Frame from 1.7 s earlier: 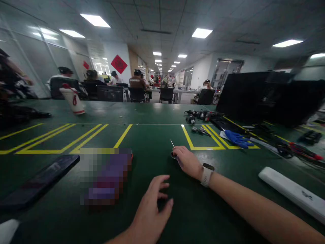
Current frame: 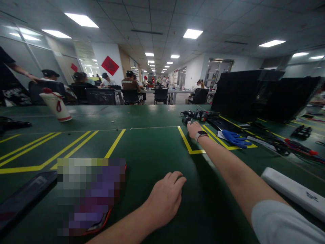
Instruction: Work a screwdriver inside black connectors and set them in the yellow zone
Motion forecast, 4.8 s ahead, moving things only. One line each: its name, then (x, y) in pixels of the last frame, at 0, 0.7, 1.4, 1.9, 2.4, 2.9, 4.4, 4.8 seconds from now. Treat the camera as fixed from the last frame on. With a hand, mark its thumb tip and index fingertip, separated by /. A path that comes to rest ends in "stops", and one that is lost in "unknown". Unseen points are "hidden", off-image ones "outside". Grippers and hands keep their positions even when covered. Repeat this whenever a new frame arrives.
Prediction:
purple-handled screwdriver: hidden (179, 178) (188, 194) (187, 179) (189, 182) (188, 190) (186, 184) (185, 182)
black connector with metal ring: (190, 123) (160, 181) (157, 184) (159, 187) (160, 188) (160, 186) (158, 186) (157, 184)
left hand: (179, 191)/(189, 182) (170, 188)/(168, 166) (168, 183)/(163, 187) (170, 186)/(165, 191) (168, 185)/(164, 190) (167, 184)/(163, 189) (171, 187)/(165, 191) (172, 186)/(164, 188)
right hand: (184, 129)/(185, 125) (168, 188)/(169, 181) (173, 192)/(178, 209) (176, 171)/(178, 187) (176, 179)/(177, 196) (176, 185)/(179, 204) (176, 178)/(175, 194) (177, 175)/(175, 189)

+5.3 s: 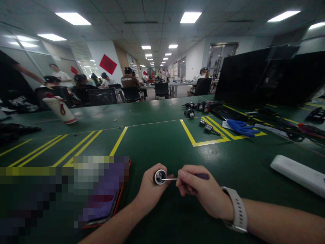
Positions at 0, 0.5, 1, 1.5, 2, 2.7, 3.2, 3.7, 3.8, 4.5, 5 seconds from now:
purple-handled screwdriver: (188, 178) (188, 191) (187, 197) (185, 197) (191, 199) (191, 143) (206, 133) (199, 141) (198, 142) (182, 161) (184, 163)
black connector with metal ring: (210, 129) (210, 129) (210, 129) (210, 129) (210, 129) (210, 129) (210, 129) (210, 130) (210, 129) (157, 157) (153, 172)
black connector with metal ring: (160, 176) (161, 178) (158, 176) (157, 177) (157, 176) (184, 138) (201, 133) stops
left hand: (174, 178)/(165, 182) (171, 176)/(165, 182) (170, 173)/(164, 180) (170, 174)/(164, 180) (172, 173)/(165, 178) (170, 175)/(166, 155) (174, 179)/(174, 162) (173, 178)/(174, 164) (173, 178)/(174, 164) (167, 166)/(159, 151) (167, 168)/(166, 168)
right hand: (178, 172)/(178, 187) (175, 187)/(181, 203) (175, 196)/(181, 209) (175, 200)/(175, 210) (182, 203)/(178, 209) (190, 146)/(187, 142) (204, 134)/(204, 132) (213, 133)/(214, 130) (214, 132)/(215, 130) (176, 164)/(177, 163) (176, 160)/(173, 167)

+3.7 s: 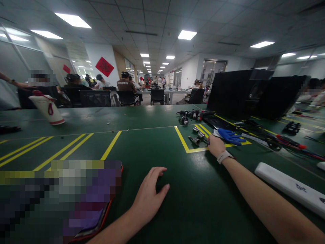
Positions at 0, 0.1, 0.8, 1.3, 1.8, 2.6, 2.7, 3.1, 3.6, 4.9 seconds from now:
purple-handled screwdriver: (193, 148) (191, 149) (177, 167) (179, 169) (185, 188) (184, 188) (183, 189) (182, 183) (182, 184) (182, 186)
black connector with metal ring: (203, 138) (203, 137) (154, 162) (150, 176) (153, 184) stops
left hand: (167, 185)/(168, 171) (167, 185)/(168, 171) (161, 172)/(154, 157) (162, 174)/(160, 174) (166, 181)/(159, 187) (164, 181)/(159, 187) (163, 181)/(160, 188) (163, 181)/(159, 186) (163, 181)/(159, 188) (163, 181)/(159, 189)
right hand: (205, 141)/(207, 138) (206, 140)/(207, 138) (170, 171)/(171, 170) (171, 166)/(168, 174) (180, 185)/(180, 196) (179, 186)/(177, 196) (179, 186)/(177, 197) (178, 180)/(176, 187) (178, 182)/(176, 189) (178, 184)/(177, 194)

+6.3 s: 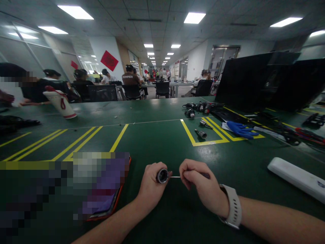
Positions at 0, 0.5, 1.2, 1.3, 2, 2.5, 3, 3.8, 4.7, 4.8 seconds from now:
left hand: (170, 172)/(166, 179) (171, 173)/(165, 178) (170, 175)/(166, 179) (171, 175)/(167, 179) (174, 177)/(170, 181) (172, 178)/(169, 183) (172, 178)/(168, 181) (173, 176)/(166, 180) (170, 175)/(169, 180) (170, 175)/(169, 180)
right hand: (186, 174)/(185, 184) (185, 174)/(183, 179) (185, 170)/(183, 175) (185, 170)/(183, 174) (186, 168)/(185, 172) (186, 169)/(185, 175) (186, 173)/(184, 179) (185, 174)/(183, 182) (187, 172)/(185, 180) (187, 175)/(187, 186)

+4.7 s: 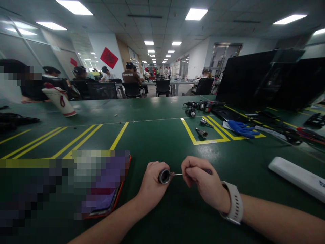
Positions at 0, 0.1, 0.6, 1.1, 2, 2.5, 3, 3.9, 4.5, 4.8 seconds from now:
purple-handled screwdriver: (191, 174) (191, 175) (190, 169) (191, 171) (192, 172) (190, 168) (177, 174) (201, 135) hidden hidden
black connector with metal ring: (165, 176) (165, 177) (164, 178) (161, 174) (158, 173) (160, 175) (169, 175) (201, 132) (205, 128) (205, 128)
left hand: (171, 174)/(169, 178) (170, 174)/(169, 179) (171, 173)/(168, 180) (172, 173)/(168, 176) (171, 171)/(167, 174) (172, 172)/(168, 176) (171, 177)/(174, 159) (172, 178)/(173, 156) (171, 178)/(174, 158) (172, 179)/(175, 160)
right hand: (187, 170)/(186, 178) (188, 173)/(188, 185) (188, 168)/(187, 173) (190, 168)/(189, 175) (189, 170)/(188, 178) (186, 170)/(182, 173) (175, 179)/(170, 180) (199, 136)/(198, 134) (207, 125)/(208, 123) unknown

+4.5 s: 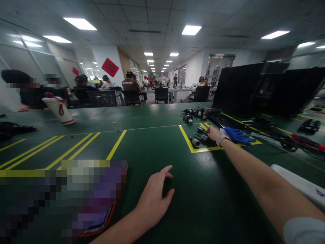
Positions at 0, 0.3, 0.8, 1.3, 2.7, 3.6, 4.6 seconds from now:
purple-handled screwdriver: hidden hidden hidden (182, 165) (186, 178) (189, 192) (187, 192)
black connector with metal ring: (202, 130) (203, 130) (205, 129) (161, 165) (153, 186) (155, 190) (157, 192)
left hand: (169, 190)/(172, 168) (170, 190)/(173, 169) (170, 189)/(174, 171) (166, 172)/(163, 159) (169, 177)/(162, 177) (169, 186)/(165, 185) (169, 187)/(166, 188)

